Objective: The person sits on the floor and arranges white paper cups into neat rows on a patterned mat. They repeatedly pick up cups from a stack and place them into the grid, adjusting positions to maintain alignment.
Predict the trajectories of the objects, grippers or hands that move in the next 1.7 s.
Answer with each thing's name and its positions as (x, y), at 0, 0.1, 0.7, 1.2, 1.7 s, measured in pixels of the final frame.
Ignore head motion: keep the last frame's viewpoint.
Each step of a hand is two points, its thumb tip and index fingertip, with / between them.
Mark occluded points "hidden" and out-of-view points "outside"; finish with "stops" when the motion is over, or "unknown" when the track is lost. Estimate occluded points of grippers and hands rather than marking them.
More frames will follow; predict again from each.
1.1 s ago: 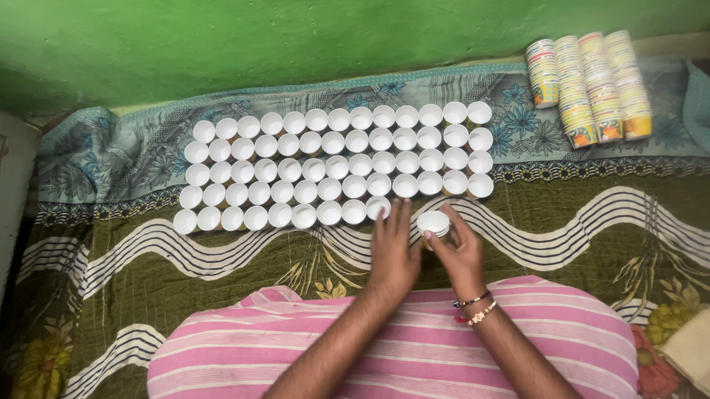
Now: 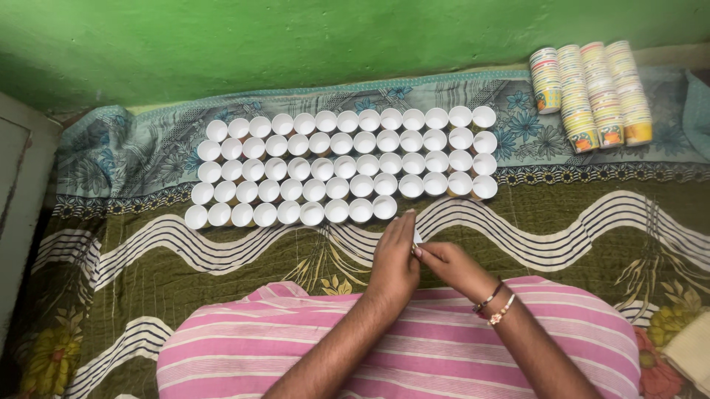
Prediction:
white paper cup with colorful print: (417, 241) (419, 243) (426, 216) (423, 223) (420, 224)
short stack of white paper cups: (413, 246) (414, 247) (391, 228) (376, 229) (381, 229)
left hand: (410, 254)/(410, 212) (412, 254)/(413, 212) (401, 237)/(383, 199) (387, 238)/(367, 201) (392, 240)/(371, 199)
right hand: (418, 254)/(416, 258) (419, 255)/(419, 263) (436, 235)/(432, 227) (428, 241)/(427, 232) (421, 241)/(424, 229)

